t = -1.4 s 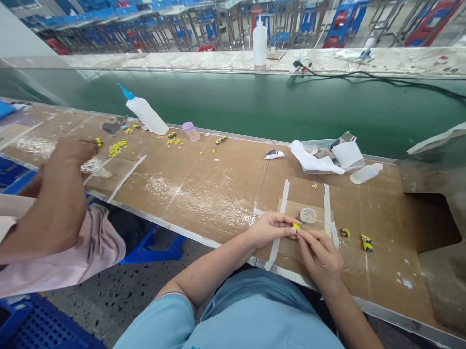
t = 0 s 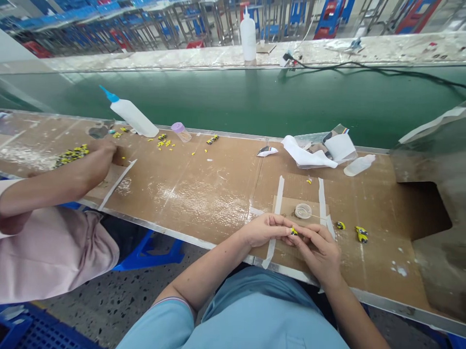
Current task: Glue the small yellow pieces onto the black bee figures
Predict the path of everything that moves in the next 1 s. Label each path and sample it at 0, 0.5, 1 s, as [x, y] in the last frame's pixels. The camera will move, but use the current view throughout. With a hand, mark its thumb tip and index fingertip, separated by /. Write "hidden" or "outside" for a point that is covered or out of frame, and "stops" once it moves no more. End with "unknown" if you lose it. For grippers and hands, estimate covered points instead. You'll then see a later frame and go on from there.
black and yellow bee figure: [293, 232] [292, 236] [294, 243]
left hand: [294, 233]/[297, 232] [296, 237]/[294, 236] [294, 245]/[297, 241]
right hand: [295, 235]/[293, 228] [294, 238]/[290, 233] [291, 244]/[293, 239]

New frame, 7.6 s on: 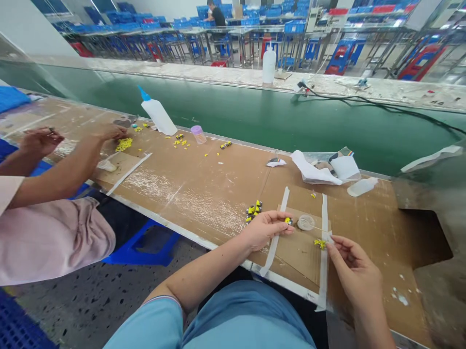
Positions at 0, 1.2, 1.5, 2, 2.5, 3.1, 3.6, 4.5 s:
thin glue applicator stick: [319, 230] [311, 229] [308, 230] [307, 230] [317, 226] [309, 230] [308, 230] [319, 225]
right hand: [328, 245]/[328, 240] [330, 234]/[325, 238] [322, 234]/[318, 236] [322, 235]/[318, 237] [328, 231]/[326, 232] [326, 235]/[322, 237] [324, 235]/[321, 238] [333, 229]/[331, 232]

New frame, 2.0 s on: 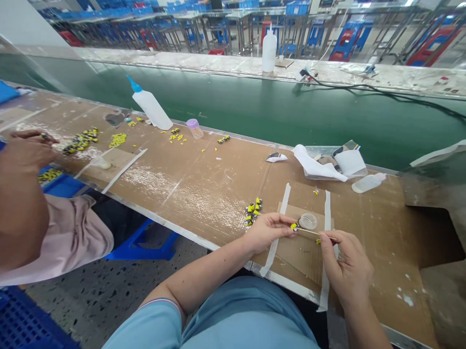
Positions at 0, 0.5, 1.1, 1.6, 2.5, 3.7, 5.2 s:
black and yellow bee figure: [294, 227] [294, 225] [294, 226] [293, 226] [293, 226] [295, 232] [297, 240]
thin glue applicator stick: [309, 231] [320, 226] [311, 229] [311, 230] [322, 224] stops
left hand: [298, 233]/[296, 223] [297, 232]/[293, 223] [297, 233]/[293, 223] [297, 233]/[293, 223] [297, 234]/[293, 224] [298, 238]/[295, 230] [300, 245]/[300, 238]
right hand: [325, 236]/[320, 237] [331, 231]/[329, 232] [329, 236]/[325, 237] [327, 236]/[324, 238] [337, 229]/[334, 231] [300, 247]/[295, 246] [304, 247]/[301, 246]

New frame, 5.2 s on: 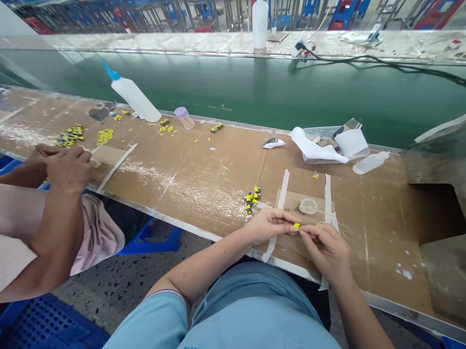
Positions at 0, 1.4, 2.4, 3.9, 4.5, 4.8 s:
black and yellow bee figure: [297, 226] [296, 224] [295, 225] [255, 171] stops
left hand: [300, 231]/[300, 224] [299, 227]/[294, 223] [301, 227]/[301, 225] [257, 192]/[262, 193] [299, 211]/[295, 208] [299, 217]/[295, 209]
right hand: [304, 232]/[301, 232] [303, 232]/[298, 223] [300, 231]/[296, 223] [325, 223]/[330, 221] [325, 214]/[319, 211] [324, 214]/[318, 211]

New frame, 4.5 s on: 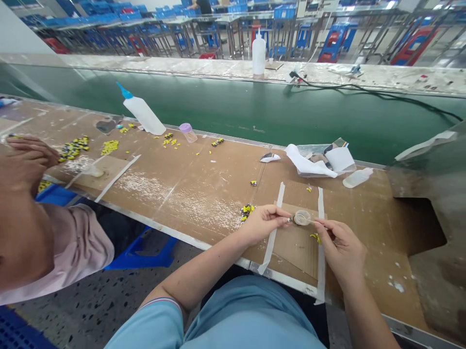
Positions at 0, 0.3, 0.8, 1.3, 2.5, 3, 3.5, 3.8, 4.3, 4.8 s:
black and yellow bee figure: [289, 219] [290, 224] [290, 221] [290, 223] [291, 224] [290, 223] [289, 223] [289, 223] [290, 224] [294, 229]
left hand: [293, 221]/[291, 219] [294, 228]/[291, 220] [293, 228]/[290, 219] [295, 229]/[291, 220] [294, 231]/[290, 221] [294, 231]/[290, 221] [295, 231]/[291, 221] [295, 231]/[291, 221] [295, 231]/[291, 222] [299, 237]/[295, 227]
right hand: [318, 225]/[313, 223] [317, 225]/[312, 223] [325, 229]/[319, 230] [315, 231]/[311, 229] [322, 229]/[317, 230] [323, 228]/[319, 231] [320, 227]/[319, 221] [315, 236]/[316, 239] [313, 242]/[312, 245] [298, 242]/[298, 243]

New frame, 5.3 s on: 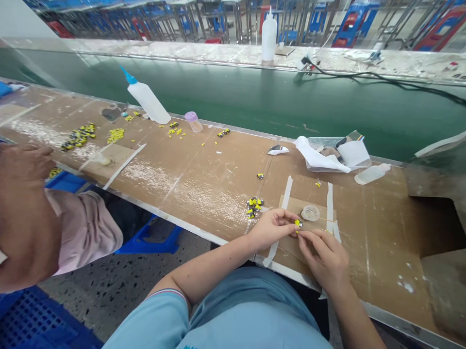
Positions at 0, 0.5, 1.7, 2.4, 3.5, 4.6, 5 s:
black and yellow bee figure: [299, 224] [301, 227] [300, 232] [299, 226] [301, 230] [265, 184] [266, 183]
left hand: [304, 228]/[298, 222] [305, 231]/[307, 226] [305, 234]/[302, 230] [304, 230]/[299, 227] [304, 232]/[304, 233] [261, 201]/[269, 201] [294, 204]/[290, 209]
right hand: [303, 235]/[300, 236] [308, 233]/[306, 235] [308, 238]/[304, 236] [305, 237]/[300, 232] [301, 236]/[304, 232] [327, 230]/[329, 224] [327, 223]/[321, 219]

